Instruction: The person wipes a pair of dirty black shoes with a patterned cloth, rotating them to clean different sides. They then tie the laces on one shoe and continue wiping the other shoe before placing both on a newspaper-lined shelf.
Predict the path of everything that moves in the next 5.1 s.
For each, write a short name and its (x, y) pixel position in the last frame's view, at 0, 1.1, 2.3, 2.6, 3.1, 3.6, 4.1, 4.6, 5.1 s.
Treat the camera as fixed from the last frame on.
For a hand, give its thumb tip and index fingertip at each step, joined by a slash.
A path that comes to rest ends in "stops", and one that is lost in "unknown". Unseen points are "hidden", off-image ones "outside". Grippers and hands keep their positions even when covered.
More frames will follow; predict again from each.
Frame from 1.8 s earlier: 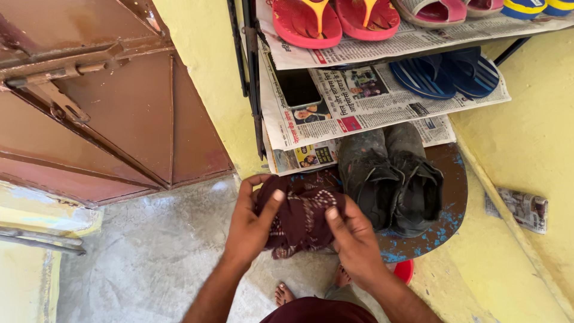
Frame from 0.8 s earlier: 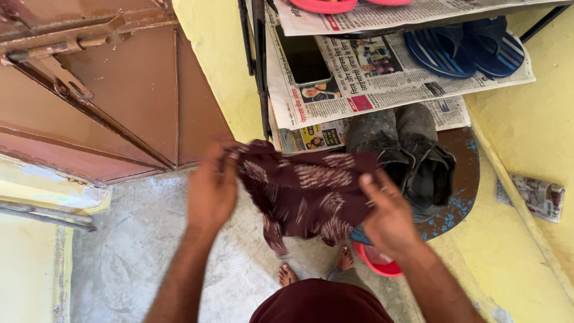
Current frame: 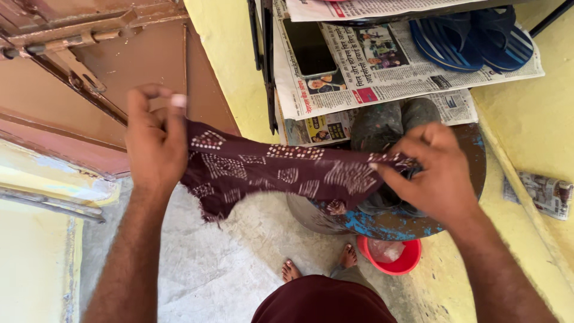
maroon patterned cloth: (287, 170) (303, 184) (305, 176) (300, 200) (328, 216) (318, 197) (317, 187) (377, 224) (424, 220)
left hand: (178, 101)/(167, 101) (300, 145)/(306, 152) (307, 145)/(309, 140) (279, 116)/(279, 122) (247, 153)/(301, 190) (288, 186)/(286, 183) (283, 189)/(259, 124) (318, 186)/(313, 172) (429, 147)/(415, 135)
right hand: (384, 167)/(396, 156) (316, 175)/(310, 147) (387, 171)/(309, 177) (340, 247)/(319, 198) (368, 217)/(335, 180) (351, 192)/(334, 183) (364, 195)/(363, 181) (423, 191)/(398, 188) (487, 186)/(415, 173)

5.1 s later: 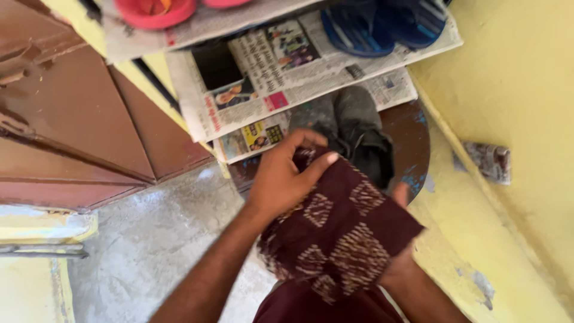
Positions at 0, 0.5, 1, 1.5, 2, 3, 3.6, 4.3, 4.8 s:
maroon patterned cloth: (341, 229) (515, 181) (497, 186) (493, 183) (483, 175) (369, 166) (384, 186) (379, 161) (384, 214)
dirty black lace-up shoe: (364, 136) (368, 145) (367, 156) (366, 175) (373, 191) (355, 213) (353, 200) (357, 206) (358, 210)
left hand: (335, 155)/(323, 142) (393, 175)/(390, 170) (372, 144)/(363, 150) (369, 173)/(362, 169) (374, 186)/(378, 193) (355, 203)/(375, 208) (350, 184)/(376, 183) (346, 190)/(373, 202) (346, 190)/(373, 192)
right hand: (403, 183)/(333, 179) outside/(534, 146) (562, 168)/(503, 144) (560, 164)/(502, 145) (549, 162)/(488, 134) (379, 163)/(372, 152) (384, 215)/(387, 192) (389, 152)/(393, 136) (378, 238)/(387, 215)

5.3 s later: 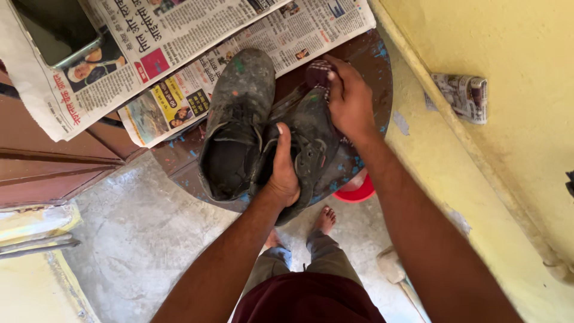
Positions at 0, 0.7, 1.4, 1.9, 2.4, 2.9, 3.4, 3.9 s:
maroon patterned cloth: (319, 76) (333, 157) (326, 80) (329, 81) (324, 75) (323, 91) (320, 160) (330, 239)
dirty black lace-up shoe: (307, 144) (308, 144) (303, 144) (304, 143) (304, 143) (307, 147) (297, 144) (324, 141)
left hand: (278, 126)/(321, 131) (285, 120)/(328, 120) (322, 207)/(314, 185) (292, 223)/(289, 203) (329, 153)/(317, 162) (287, 129)/(320, 128) (259, 141)/(300, 129) (248, 154)/(308, 135)
right hand: (335, 74)/(330, 56) (327, 181)/(334, 154) (337, 83)/(340, 65) (337, 86)/(339, 65) (332, 83)/(335, 61) (334, 102)/(337, 78) (320, 189)/(327, 163) (340, 264)/(344, 235)

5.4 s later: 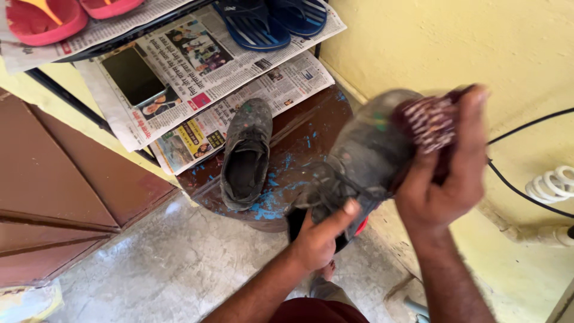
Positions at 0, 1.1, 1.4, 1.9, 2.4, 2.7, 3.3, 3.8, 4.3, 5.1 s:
maroon patterned cloth: (430, 126) (399, 173) (399, 202) (461, 192) (364, 195) (301, 222) (389, 186) (327, 186) (219, 211) (344, 156)
dirty black lace-up shoe: (359, 170) (342, 201) (350, 192) (355, 202) (289, 226) (281, 241) (287, 214) (270, 231) (323, 219) (257, 212)
left hand: (347, 207)/(361, 187) (288, 200)/(341, 193) (295, 218)/(347, 191) (341, 289)/(366, 213) (296, 231)/(327, 200) (304, 226)/(331, 205) (327, 304)/(308, 277) (264, 225)/(298, 213) (301, 230)/(329, 216) (313, 237)/(315, 211)
right hand: (437, 138)/(472, 103) (382, 210)/(391, 187) (381, 238)/(406, 206) (460, 219)/(491, 183) (381, 198)/(353, 180) (291, 248)/(255, 231) (395, 195)/(401, 172) (337, 209)/(313, 196) (186, 261)/(146, 239) (377, 173)/(357, 168)

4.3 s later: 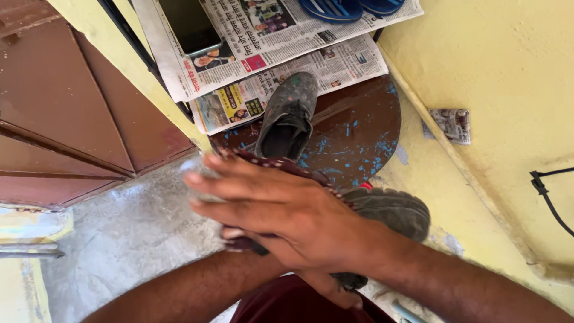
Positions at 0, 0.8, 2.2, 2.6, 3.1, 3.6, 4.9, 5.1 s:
maroon patterned cloth: (265, 193) (404, 159) (296, 153) (389, 108) (343, 126) (340, 145) (369, 95) (368, 60)
dirty black lace-up shoe: (363, 220) (287, 195) (281, 173) (279, 178) (266, 190) (259, 195) (314, 170) (316, 165)
left hand: (340, 228)/(366, 216) (343, 234)/(347, 206) (320, 187)/(330, 170) (318, 232)/(325, 199) (297, 236)/(301, 221) (337, 264)/(309, 244) (215, 176)/(316, 143) (204, 178)/(314, 140)
right hand: (222, 237)/(189, 208) (436, 185)/(419, 176) (279, 207)/(256, 186) (396, 135)/(401, 109) (349, 161)/(333, 145) (315, 196)/(307, 174) (392, 150)/(395, 105) (390, 100)/(407, 52)

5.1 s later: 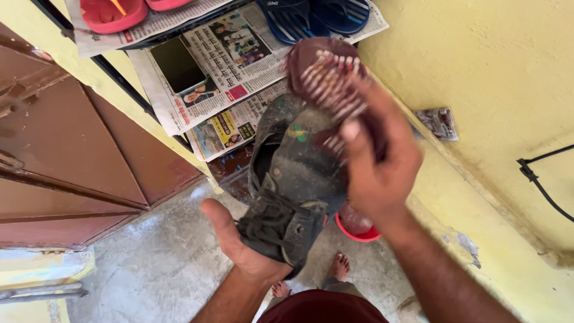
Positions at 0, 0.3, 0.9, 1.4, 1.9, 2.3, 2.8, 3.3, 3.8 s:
maroon patterned cloth: (330, 88) (323, 144) (318, 95) (320, 222) (376, 199) (339, 236) (421, 163) (444, 140) (350, 171)
dirty black lace-up shoe: (300, 184) (276, 182) (287, 164) (280, 142) (292, 160) (294, 149) (360, 174) (336, 216) (305, 230)
left hand: (198, 206)/(297, 161) (185, 189)/(274, 139) (196, 171)/(283, 135) (183, 166)/(237, 125) (188, 168)/(266, 128) (189, 165)/(270, 120) (295, 224)/(354, 194) (324, 203)/(354, 189) (323, 197)/(346, 185)
right hand: (355, 120)/(363, 77) (327, 201)/(323, 167) (317, 125)/(332, 69) (329, 263)/(321, 224) (356, 237)/(385, 192) (349, 259)/(353, 233) (401, 200)/(437, 162) (420, 178)/(434, 134) (351, 188)/(330, 167)

